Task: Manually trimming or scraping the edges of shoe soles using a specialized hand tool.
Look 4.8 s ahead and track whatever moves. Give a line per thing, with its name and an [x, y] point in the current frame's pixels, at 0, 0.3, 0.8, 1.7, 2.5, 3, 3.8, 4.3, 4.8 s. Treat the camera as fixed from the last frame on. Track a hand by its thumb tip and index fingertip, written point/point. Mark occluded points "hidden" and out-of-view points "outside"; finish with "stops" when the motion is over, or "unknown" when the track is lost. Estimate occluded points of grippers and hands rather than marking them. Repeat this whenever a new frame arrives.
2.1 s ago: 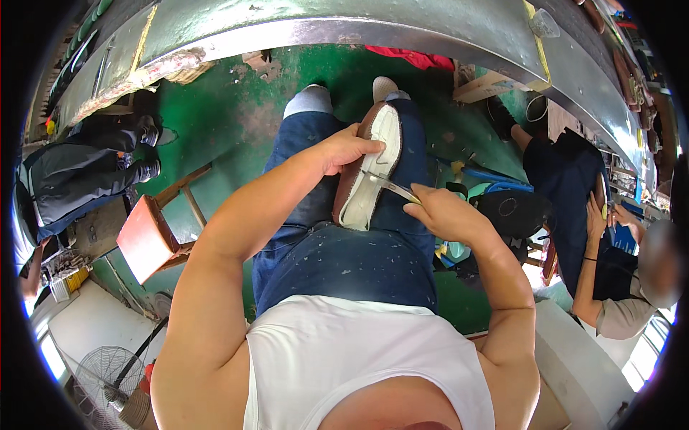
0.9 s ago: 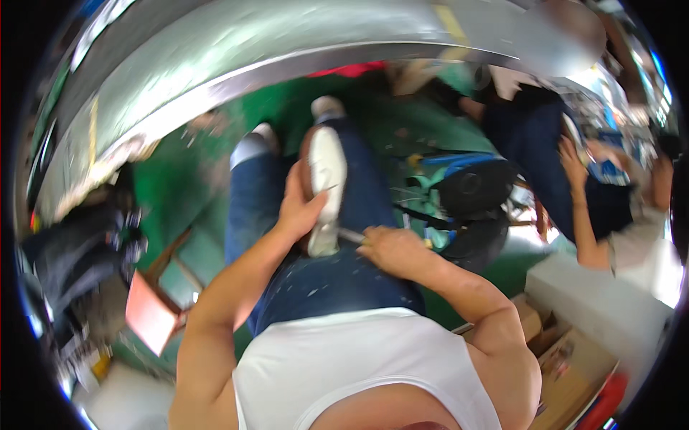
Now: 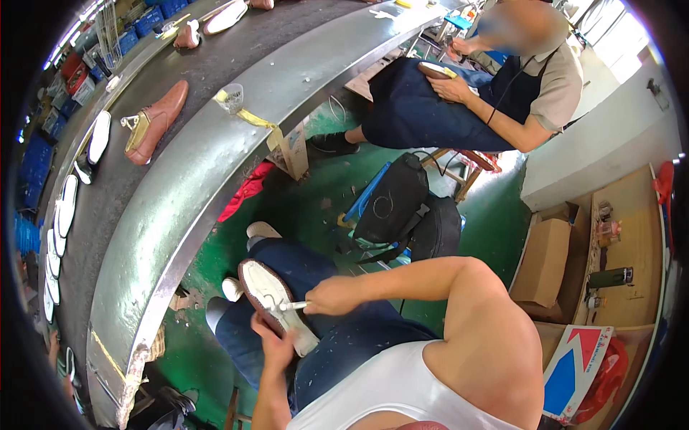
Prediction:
brown leather shoe on a last: [276, 306] [274, 309] [283, 309] [251, 297] [179, 269] [184, 266] [133, 145] [142, 146] [148, 135]
brown leather shoe on a last: [156, 121] [156, 121] [156, 121] [156, 121] [156, 121] [156, 121] [156, 121] [178, 98] [98, 153]
metal lasting pliers: [298, 305] [319, 286] [294, 270] [329, 255] [337, 288] stops
left hand: [286, 325]/[253, 307] [273, 308]/[258, 289] [283, 300]/[269, 285] [224, 294]/[227, 278] [154, 294]/[168, 262] [167, 299]/[186, 261] [142, 167]/[125, 169] [143, 173]/[121, 175] [95, 178]/[117, 165]
right hand: [308, 315]/[320, 307] [316, 289]/[325, 299] [285, 281]/[300, 279] [311, 270]/[322, 280] [275, 301]/[261, 288] [250, 311]/[236, 295] [176, 144]/[177, 127] [169, 108]/[198, 70] [129, 138]/[125, 109]

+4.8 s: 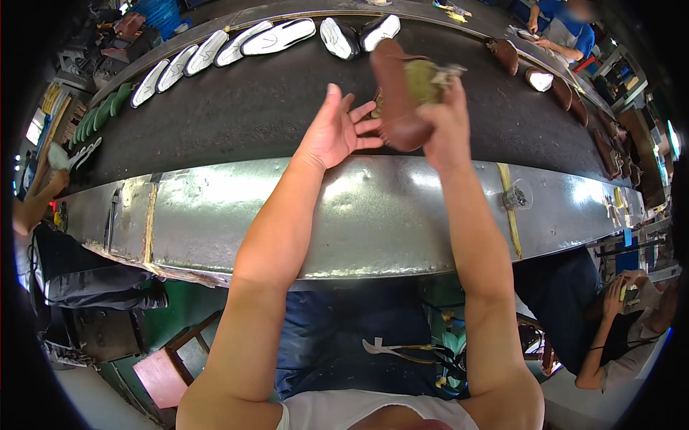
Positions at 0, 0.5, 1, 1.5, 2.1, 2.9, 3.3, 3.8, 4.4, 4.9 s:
brown leather shoe on a last: [405, 100] [421, 101] stops
brown leather shoe on a last: [403, 95] [342, 99] [344, 95] [345, 95] [354, 321] [318, 391] [321, 389] [322, 383] [323, 379] [324, 378]
metal lasting pliers: [396, 349] [396, 349] [396, 349] [396, 349] [396, 349] [394, 341] [363, 324] [361, 323] stops
left hand: [334, 86]/[355, 92] [324, 86]/[343, 84] [335, 86]/[346, 78] [333, 84]/[346, 79] [360, 309]/[328, 210] [321, 358]/[302, 322] [318, 353]/[307, 319] [317, 347]/[306, 314] [319, 338]/[308, 310] [319, 337]/[310, 314]
right hand: [421, 109]/[436, 70] [361, 148]/[363, 110] [362, 144]/[362, 120] [354, 142]/[365, 106] [406, 264]/[376, 205] [387, 394]/[383, 381] [361, 383]/[356, 372] [353, 375]/[353, 367] [358, 370]/[354, 363] [359, 358]/[360, 348]

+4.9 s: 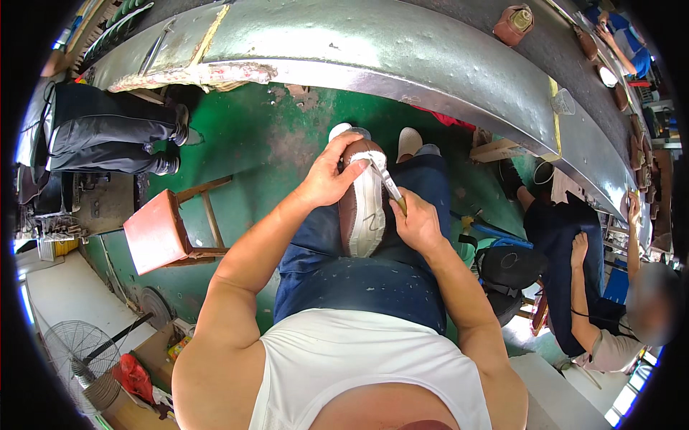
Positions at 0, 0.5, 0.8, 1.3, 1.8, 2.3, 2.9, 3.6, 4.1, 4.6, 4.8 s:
brown leather shoe on a last: [363, 199] [363, 198] [359, 190] [361, 217] [358, 226] [362, 236] [364, 232] [366, 193] [291, 239] [375, 95] [483, 12]
metal lasting pliers: [391, 187] [388, 188] [398, 225] [446, 233] [438, 294] [439, 277] [443, 255] [374, 192] [279, 223] [518, 33] [523, 50]
left hand: [362, 164]/[359, 136] [366, 151]/[363, 132] [360, 153]/[353, 128] [372, 257]/[373, 227] [361, 266]/[368, 258] [369, 288]/[372, 269] [378, 274]/[378, 252] [369, 225]/[388, 191] [261, 245]/[284, 211] [289, 119]/[306, 89] [465, 5]/outside
right hand: [394, 204]/[398, 193] [408, 217]/[410, 208] [412, 244]/[411, 219] [387, 228]/[401, 210] [380, 262]/[394, 250] [382, 273]/[392, 245] [388, 255]/[395, 224] [377, 232]/[391, 179] [313, 270]/[296, 198] [521, 39]/[536, 39] [527, 49]/[542, 52]

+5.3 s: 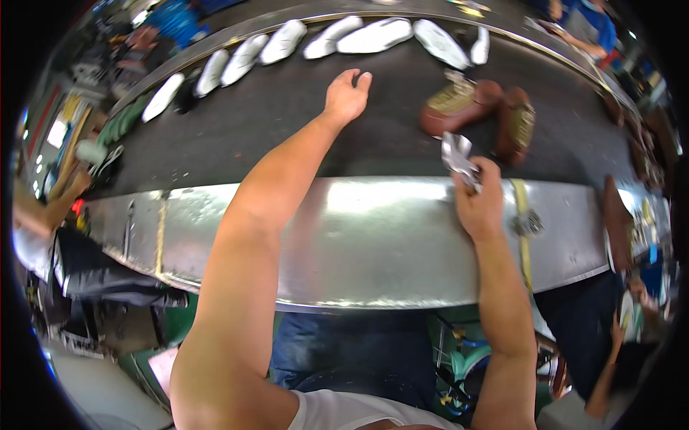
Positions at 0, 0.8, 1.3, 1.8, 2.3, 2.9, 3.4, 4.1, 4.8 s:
metal lasting pliers: [464, 166] [461, 194] [440, 161] [393, 312] [370, 348] [388, 334] [413, 307] [340, 403] [331, 385]
black shoe with white bottom: [283, 41] [280, 44] [206, 196] [219, 229] [337, 381] [361, 372] [363, 366] [312, 399] [304, 393]
black shoe with white bottom: [244, 59] [245, 51] [183, 183] [169, 212] [179, 233] stops
left hand: [365, 73]/[352, 71] [271, 58]/[254, 68] [179, 218]/[174, 234] [235, 200]/[216, 175] [343, 362]/[341, 327] [386, 362]/[392, 335] [381, 352]/[390, 326] [303, 384]/[302, 357] [292, 374]/[292, 355]
right hand: [455, 176]/[470, 162] [458, 204]/[465, 178] [438, 176]/[453, 159] [385, 321]/[400, 304] [355, 372]/[368, 347] [402, 346]/[398, 334] [402, 331]/[409, 320] [343, 421]/[336, 408] [343, 401]/[342, 390]

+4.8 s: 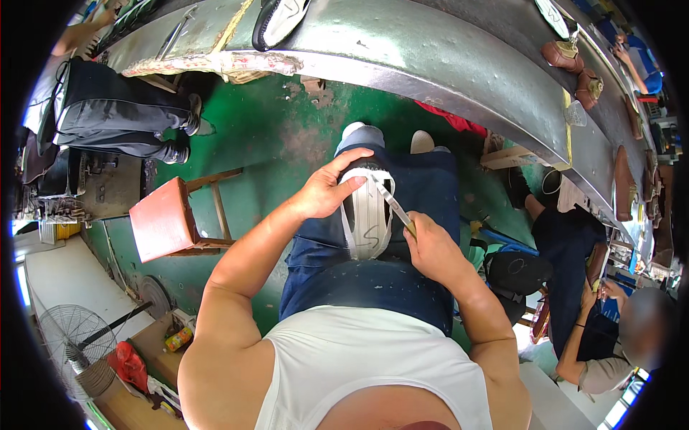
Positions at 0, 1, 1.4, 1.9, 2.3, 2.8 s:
metal lasting pliers: [397, 209] [398, 186] [438, 202] [430, 231] [426, 222] [420, 233]
black shoe with white bottom: [366, 211] [366, 198] [403, 209] [413, 214] stops
left hand: [362, 179]/[372, 155] [348, 210]/[340, 177] [381, 222]/[402, 185] [391, 243]/[393, 198] stops
right hand: [405, 234]/[408, 218] [382, 207]/[393, 200] [425, 230]/[431, 211] [449, 250]/[448, 222] [446, 235]/[446, 226] [436, 258]/[433, 243]

